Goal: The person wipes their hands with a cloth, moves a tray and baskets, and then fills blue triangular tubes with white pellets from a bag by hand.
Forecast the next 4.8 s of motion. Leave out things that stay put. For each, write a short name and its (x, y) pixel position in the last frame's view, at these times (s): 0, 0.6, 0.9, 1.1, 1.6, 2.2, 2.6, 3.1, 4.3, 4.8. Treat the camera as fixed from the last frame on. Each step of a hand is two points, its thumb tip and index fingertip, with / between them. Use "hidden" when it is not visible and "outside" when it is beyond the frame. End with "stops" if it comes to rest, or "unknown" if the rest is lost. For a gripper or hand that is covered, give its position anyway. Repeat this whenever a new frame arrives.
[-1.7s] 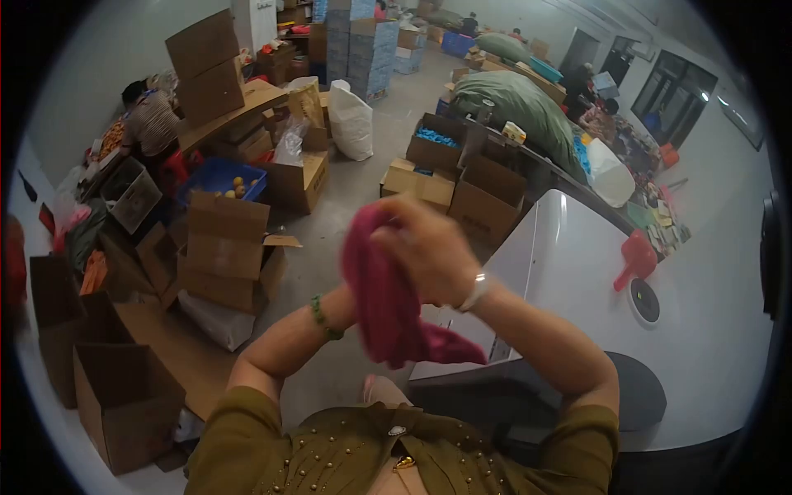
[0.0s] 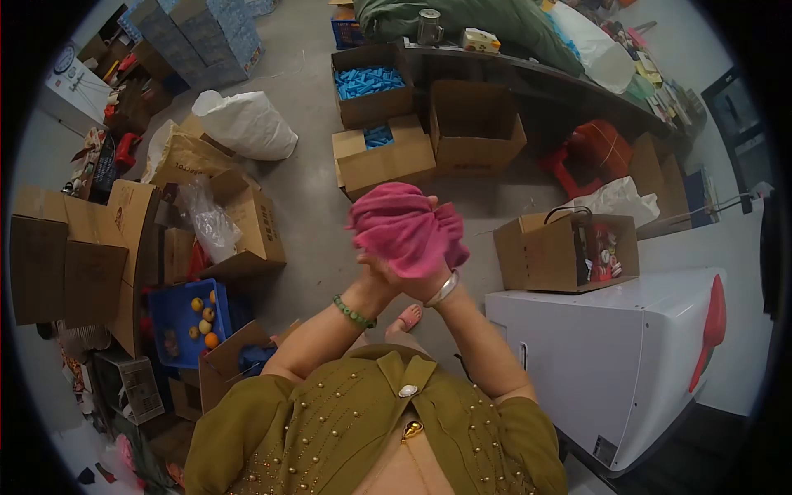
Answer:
pink cloth: (406, 228) (539, 307) (483, 201) (476, 218) (515, 292) (676, 388) (676, 388) hidden hidden hidden
red stool with tied cushion: (596, 151) (596, 151) (596, 151) (596, 151) (596, 151) (596, 151) (596, 151) (596, 151) (588, 174) (595, 187)
left hand: (411, 235)/(421, 206) (481, 211)/(515, 231) (484, 179)/(522, 195) (493, 218)/(511, 194) (495, 274)/(539, 275) (490, 156)/(508, 149) (502, 125)/(513, 118) (547, 93)/(551, 90) (590, 51)/(591, 51) (592, 38)/(594, 38)
right hand: (377, 247)/(381, 219) (520, 224)/(475, 187) (474, 251)/(478, 211) (459, 208)/(460, 203) (530, 266)/(528, 253) (715, 386)/(719, 378) (552, 218)/(561, 203) (578, 164)/(583, 159) (624, 111)/(626, 114) (638, 101)/(637, 108)

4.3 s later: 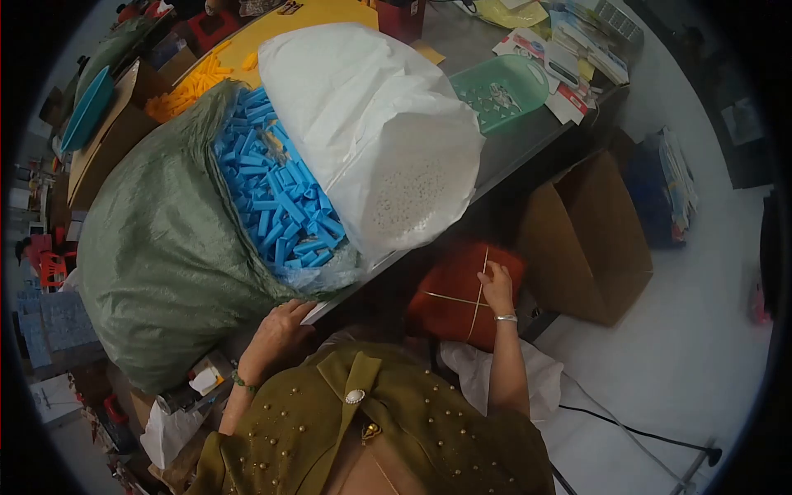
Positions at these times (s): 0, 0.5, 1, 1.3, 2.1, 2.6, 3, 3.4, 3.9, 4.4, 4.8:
red stool with tied cushion: (467, 295) (532, 261) stops
green plastic tray: (497, 93) (497, 93) (497, 93) (502, 92) (495, 41) stops
round red colander: hidden hidden hidden hidden (552, 222) (552, 222) (544, 223) (561, 251) (588, 214) (551, 151) (538, 167)
left hand: (310, 332)/(315, 308) (293, 276)/(301, 253) (294, 243)/(291, 216) (477, 239)/(482, 221) (571, 188)/(560, 174) (577, 182)/(566, 178) (577, 174)/(564, 173) (583, 197)/(572, 191) (602, 196)/(594, 175) (555, 140)/(544, 128) (536, 133)/(523, 121)
right hand: (477, 275)/(487, 262) (514, 207)/(514, 217) (554, 89)/(558, 104) (546, 88)/(541, 97) (558, 138)/(556, 141) (540, 229)/(539, 224) (540, 229)/(540, 227) (577, 253)/(576, 255) (602, 235)/(601, 232) (543, 217)/(543, 211) (534, 208)/(533, 204)

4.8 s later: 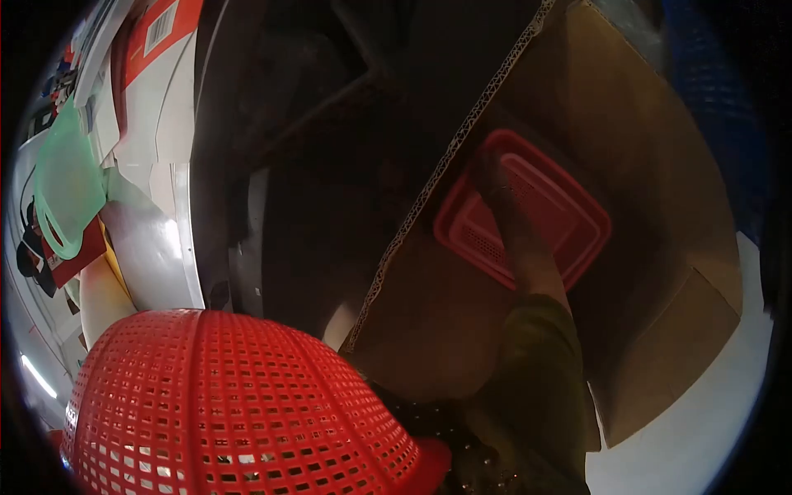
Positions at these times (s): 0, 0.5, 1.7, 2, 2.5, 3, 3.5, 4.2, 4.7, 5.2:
round red colander: (241, 415) (315, 490) hidden hidden hidden hidden hidden hidden hidden hidden
pink rectangular basket: (522, 213) (610, 348) (148, 406) (131, 390) (131, 390) (131, 390) (131, 390) (156, 434) (176, 481) (176, 481)
white bag of pellets: (104, 297) (104, 297) (104, 297) (104, 297) (172, 344) (179, 397) (179, 409) (172, 425) stops
blue triangular tube: hidden hidden hidden hidden hidden hidden hidden hidden (204, 426) outside
left hand: (167, 416)/(150, 392) (255, 440)/(220, 401) outside (232, 490)/(220, 485) (198, 465)/(181, 468) (194, 451)/(185, 444) (190, 464)/(185, 454) (225, 470)/(215, 466) (208, 427)/(200, 425) outside
right hand: (481, 178)/(479, 165) (678, 340)/(682, 328) (198, 466)/(206, 426) (254, 469)/(254, 446) (196, 450)/(187, 432) (189, 439)/(185, 423) (158, 415)/(152, 397) (215, 452)/(205, 446) (238, 491)/(232, 488) (233, 491)/(226, 486)

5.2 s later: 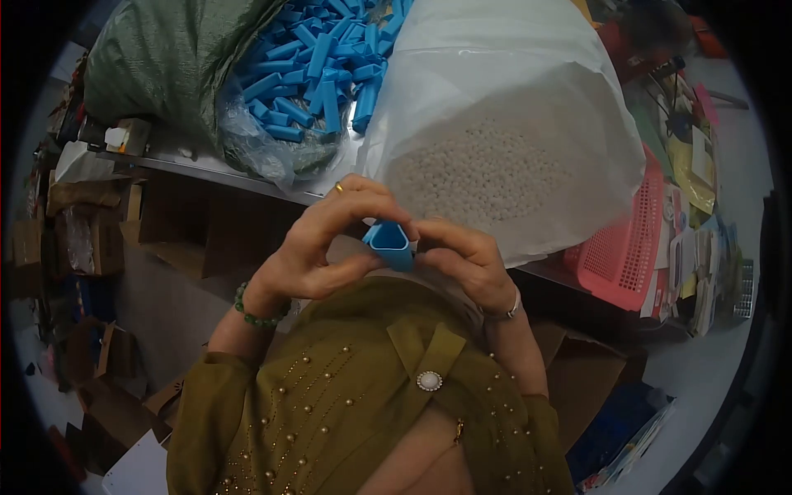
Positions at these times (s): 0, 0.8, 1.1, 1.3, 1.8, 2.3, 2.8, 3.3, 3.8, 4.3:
white bag of pellets: (501, 130) (492, 141) (494, 144) (492, 143) (490, 136) (499, 136) stops
blue triangular tube: (390, 244) (479, 179) (444, 167) (444, 163) (456, 166) (465, 167) (451, 209) (465, 227) (610, 279) hidden
left hand: (372, 257)/(400, 209) (378, 151)/(387, 146) (391, 152)/(403, 153) (394, 162)/(403, 154) (388, 141)/(396, 134) (362, 148)/(368, 133) (442, 225)/(463, 189) (469, 248)/(485, 214) (376, 148)/(373, 110) (315, 113)/(302, 98)
right hand: (430, 258)/(412, 229) (493, 194)/(493, 187) (455, 179)/(456, 167) (446, 182)/(450, 164) (464, 173)/(465, 164) (455, 183)/(456, 157) (458, 214)/(451, 187) (483, 219)/(446, 209) (646, 310)/(621, 261) (605, 250)/(610, 233)

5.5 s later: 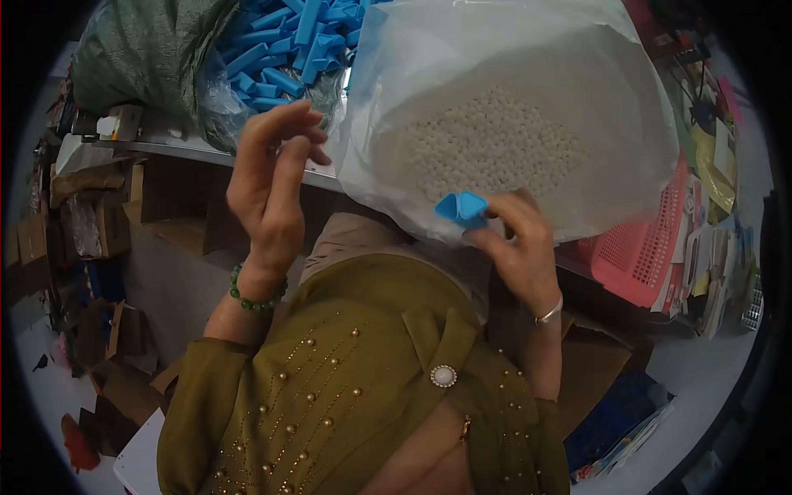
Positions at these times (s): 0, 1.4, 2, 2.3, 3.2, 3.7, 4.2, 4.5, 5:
blue triangular tube: (462, 210) (438, 127) (466, 187) (474, 216) (666, 252) hidden hidden hidden hidden
blue triangular tube: (283, 82) (283, 82) (283, 82) (283, 82) (286, 84) (268, 91) (459, 193) (496, 151) (440, 138)
left hand: (306, 144)/(318, 107) (380, 117)/(394, 105) (432, 200)/(447, 157) (449, 227)/(469, 190) (272, 88)/(282, 72) (241, 96)/(241, 73) (417, 208)/(420, 168) (318, 119)/(318, 87) (389, 133)/(399, 134)
right hand: (475, 231)/(476, 208) (442, 148)/(441, 124) (463, 194)/(459, 164) (487, 210)/(455, 186) (687, 274)/(684, 250) (516, 220)/(513, 201) (439, 209)/(456, 171) (489, 171)/(503, 150) (444, 148)/(445, 125)

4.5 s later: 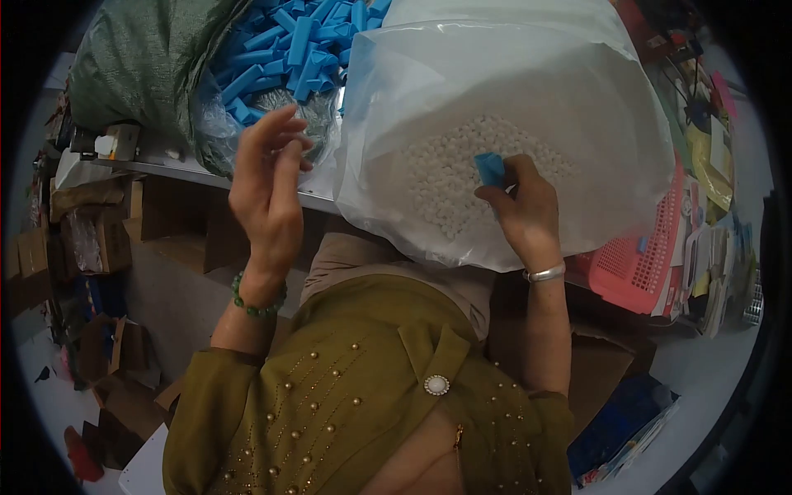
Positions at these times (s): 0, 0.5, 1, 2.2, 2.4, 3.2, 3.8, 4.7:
white bag of pellets: (505, 130) (498, 126) (490, 124) (510, 134) stops
blue triangular tube: (491, 170) (431, 155) hidden (470, 166) (474, 171) (477, 230) (674, 284) hidden
left hand: (312, 149)/(311, 117) (384, 158)/(394, 157) (379, 133)/(388, 125) (462, 185)/(465, 147) (459, 184)/(470, 153) (465, 233)/(485, 209) (270, 59)/(267, 31) outside
right hand: (485, 191)/(498, 169) (439, 169)/(439, 145) (459, 145)/(454, 136) (476, 183)/(477, 151) (486, 184)/(486, 156) (500, 217)/(463, 173) (685, 293)/(679, 254) (675, 281)/(671, 247)

